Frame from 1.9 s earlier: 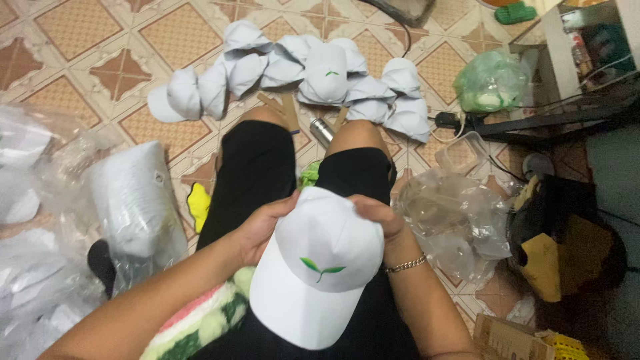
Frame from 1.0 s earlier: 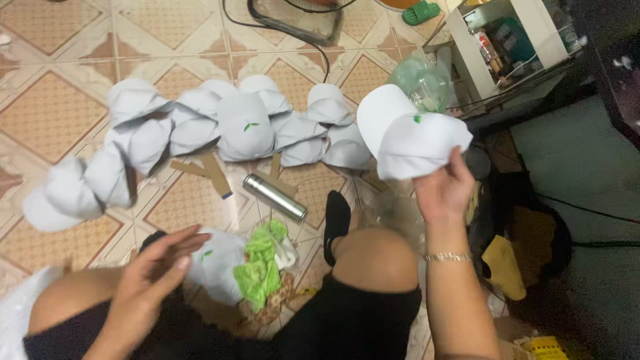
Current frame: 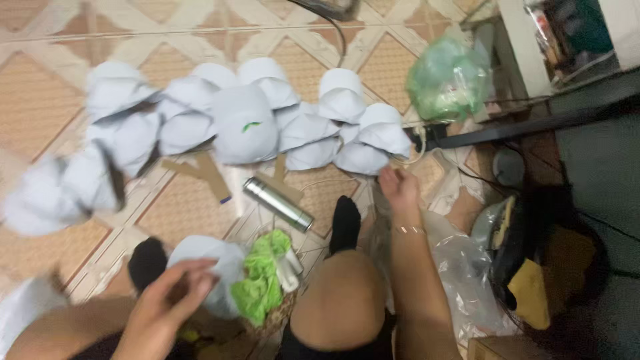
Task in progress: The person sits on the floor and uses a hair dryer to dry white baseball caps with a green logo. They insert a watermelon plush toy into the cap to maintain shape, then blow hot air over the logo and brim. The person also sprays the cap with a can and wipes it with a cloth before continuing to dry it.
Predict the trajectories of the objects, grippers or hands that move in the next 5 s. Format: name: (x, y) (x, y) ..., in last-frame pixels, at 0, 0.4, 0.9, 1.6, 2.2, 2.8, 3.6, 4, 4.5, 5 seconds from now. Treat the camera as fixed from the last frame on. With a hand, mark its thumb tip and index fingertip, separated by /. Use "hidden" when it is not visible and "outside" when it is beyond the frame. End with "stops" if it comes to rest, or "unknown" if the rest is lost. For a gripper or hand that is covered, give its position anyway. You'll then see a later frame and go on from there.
white cap with green sprout logo: (212, 268) (212, 268) (205, 266) (178, 231) (67, 339) outside outside outside outside outside
watermelon plush toy: outside outside outside outside outside outside outside outside (295, 300) (273, 272)
left hand: (202, 288)/(211, 271) (206, 285)/(211, 265) (102, 295)/(104, 277) (126, 271)/(119, 257) outside outside outside outside outside outside
right hand: (401, 161)/(394, 161) (399, 349)/(403, 334) (187, 290)/(189, 267) (183, 297)/(169, 283) outside outside outside outside outside outside

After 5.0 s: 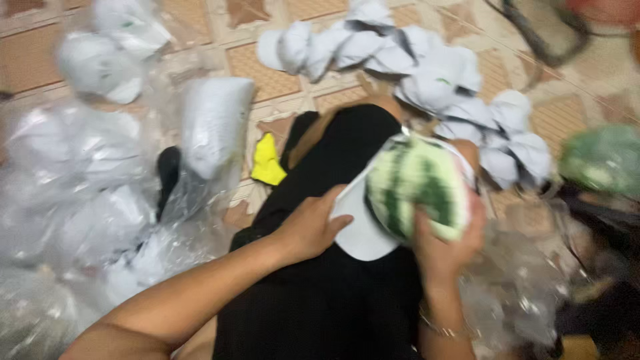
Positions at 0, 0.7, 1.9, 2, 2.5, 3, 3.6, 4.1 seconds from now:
white cap with green sprout logo: (370, 212) (354, 204) (339, 59) (355, 62) (370, 80) (369, 195) (338, 227) (340, 219)
watermelon plush toy: (418, 190) (373, 187) (353, 50) (366, 50) (385, 65) (408, 182) (399, 190) (386, 191)
green and brown cloth: hidden hidden (376, 203) (377, 205) (407, 188) (479, 284) (349, 224) (368, 224)
left hand: (355, 220)/(355, 192) (326, 228)/(332, 179) (339, 61)/(333, 44) (345, 59)/(338, 41) (356, 76)/(357, 56) (352, 198)/(362, 175) (322, 230)/(334, 185) (308, 229)/(332, 187)
right hand: (420, 208)/(459, 190) (356, 203)/(365, 199) (358, 199)/(368, 179) (356, 202)/(365, 190) (438, 192)/(428, 186) (491, 246)/(496, 224) (347, 239)/(342, 206) (329, 221)/(335, 211)

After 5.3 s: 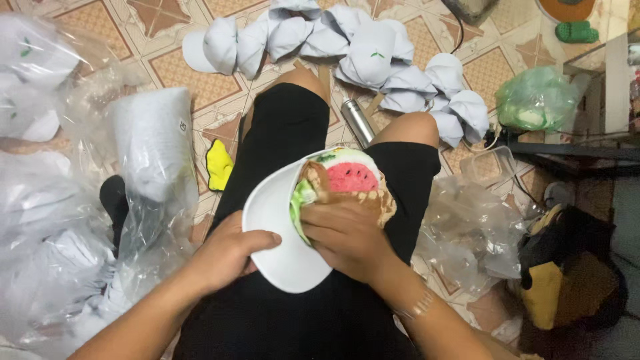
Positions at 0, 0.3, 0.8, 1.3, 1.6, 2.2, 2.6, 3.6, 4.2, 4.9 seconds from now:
white cap with green sprout logo: (305, 220) (305, 218) (303, 219) (299, 218) (299, 219) (299, 219) (296, 212) (308, 212) (303, 206) (310, 208)
watermelon plush toy: (348, 177) (355, 181) (354, 190) (350, 186) (350, 185) (351, 199) (346, 194) (354, 183) (352, 190) (357, 203)
green and brown cloth: (335, 203) (337, 213) (334, 220) (336, 214) (332, 220) (305, 211) (298, 202) (308, 209) (314, 212) (315, 203)
left hand: (275, 233)/(283, 240) (274, 219)/(273, 225) (284, 248)/(291, 252) (280, 251)/(284, 252) (281, 232)/(286, 246) (280, 236)/(288, 243) (276, 246)/(276, 252) (277, 210)/(282, 184) (285, 223)/(277, 195) (287, 245)/(301, 195)
right hand: (310, 234)/(305, 227) (362, 236)/(369, 225) (319, 260)/(310, 245) (297, 232)/(299, 231) (356, 239)/(363, 218) (301, 253)/(294, 244) (288, 227)/(287, 225) (303, 221)/(305, 200) (341, 255)/(339, 236) (292, 234)/(297, 229)

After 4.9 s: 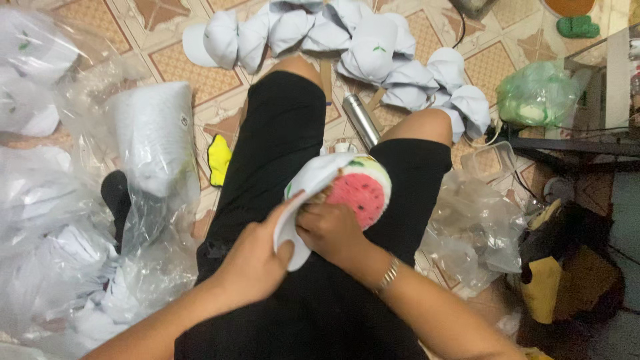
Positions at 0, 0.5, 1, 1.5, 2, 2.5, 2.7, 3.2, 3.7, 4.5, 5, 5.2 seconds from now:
white cap with green sprout logo: (312, 200) (341, 218) (330, 187) (330, 186) (329, 200) (328, 214) (332, 219) (299, 193) (323, 192) (356, 209) (365, 139) (360, 142)
watermelon plush toy: (358, 193) (360, 196) (362, 200) (365, 203) (378, 215) (367, 208) (362, 205) (350, 197) (375, 179) hidden hidden hidden
green and brown cloth: (318, 196) hidden hidden hidden hidden hidden hidden (302, 193) (323, 189) hidden hidden hidden
left hand: (291, 237)/(304, 187) (313, 271)/(344, 248) (302, 237)/(300, 219) (307, 223)/(303, 212) (306, 228)/(301, 225) (283, 227)/(278, 232) (285, 240)/(285, 228) (263, 224)/(275, 208) (323, 157)/(316, 157) (336, 265)/(354, 237) (314, 207)/(293, 181) (298, 180)/(325, 152)
right hand: (296, 227)/(301, 222) (360, 239)/(354, 220) (287, 196)/(290, 176) (308, 224)/(315, 217) (312, 230)/(319, 224) (382, 223)/(356, 204) (385, 227)/(366, 203) (352, 181)/(369, 138) (342, 196)/(340, 169) (392, 222)/(386, 224) (416, 159)/(402, 134) (403, 161)/(385, 138)

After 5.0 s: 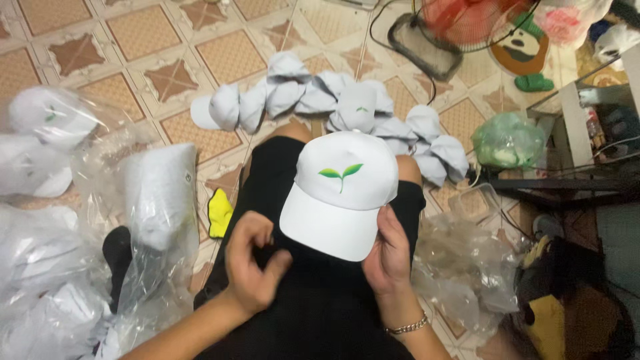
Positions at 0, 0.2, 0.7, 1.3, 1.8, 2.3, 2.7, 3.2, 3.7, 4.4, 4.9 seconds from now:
white cap with green sprout logo: (340, 193) (335, 196) (323, 172) (296, 78) (298, 72) (299, 60) (311, 69) (317, 91) (316, 91) (313, 94) (313, 87)
white hair dryer: hidden hidden hidden (325, 198) (318, 214) (409, 98) (418, 89) (374, 106) (385, 99) (371, 102) (385, 96)
left hand: (295, 256)/(276, 233) (280, 232)/(304, 206) (307, 208)/(320, 181) (286, 95)/(291, 82) (270, 91)/(285, 72) (267, 82)/(280, 62) (275, 87)/(294, 68) (302, 111)/(313, 93) (300, 114)/(311, 98) (300, 117)/(312, 102) (297, 113)/(311, 94)
right hand: (384, 208)/(371, 187) (374, 210)/(357, 191) (361, 179)/(342, 171) (320, 215)/(320, 211) (326, 223)/(331, 220) (412, 127)/(403, 119) (398, 121)/(397, 112) (360, 131)/(366, 134) (367, 124)/(372, 128) (358, 128)/(363, 131) (362, 124)/(367, 133)

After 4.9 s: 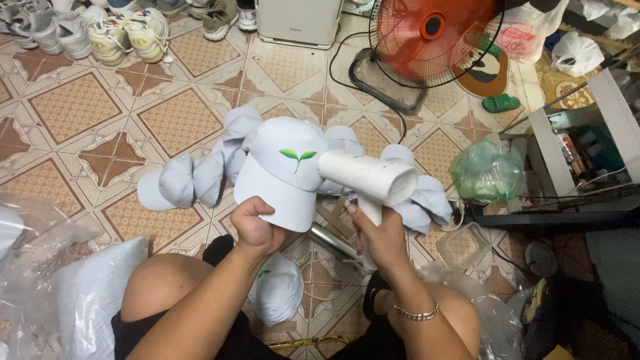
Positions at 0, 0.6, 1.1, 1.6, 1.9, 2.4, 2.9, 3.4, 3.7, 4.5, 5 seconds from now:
white cap with green sprout logo: (282, 172) (278, 169) (277, 163) (279, 165) (283, 173) (280, 177) (295, 185) (290, 188) (288, 186) (304, 177) (302, 175)
white hair dryer: (368, 183) (343, 199) (362, 191) (350, 201) (360, 191) (352, 198) (400, 175) (394, 188) (390, 187) (367, 185) (356, 194)
left hand: (267, 206)/(281, 179) (254, 205)/(268, 169) (250, 204)/(266, 167) (257, 204)/(271, 170) (262, 205)/(277, 173) (256, 205)/(275, 174) (258, 214)/(286, 183) (250, 223)/(280, 192) (259, 224)/(272, 218) (297, 232)/(303, 185) (292, 231)/(304, 186)
right hand: (345, 213)/(352, 216) (331, 223)/(335, 224) (339, 217)/(339, 222) (332, 226)/(337, 222) (338, 219)/(345, 218) (351, 227)/(354, 215) (383, 208)/(386, 204) (392, 212)/(398, 197) (391, 214)/(394, 198) (357, 215)/(360, 213) (360, 224)/(364, 216)

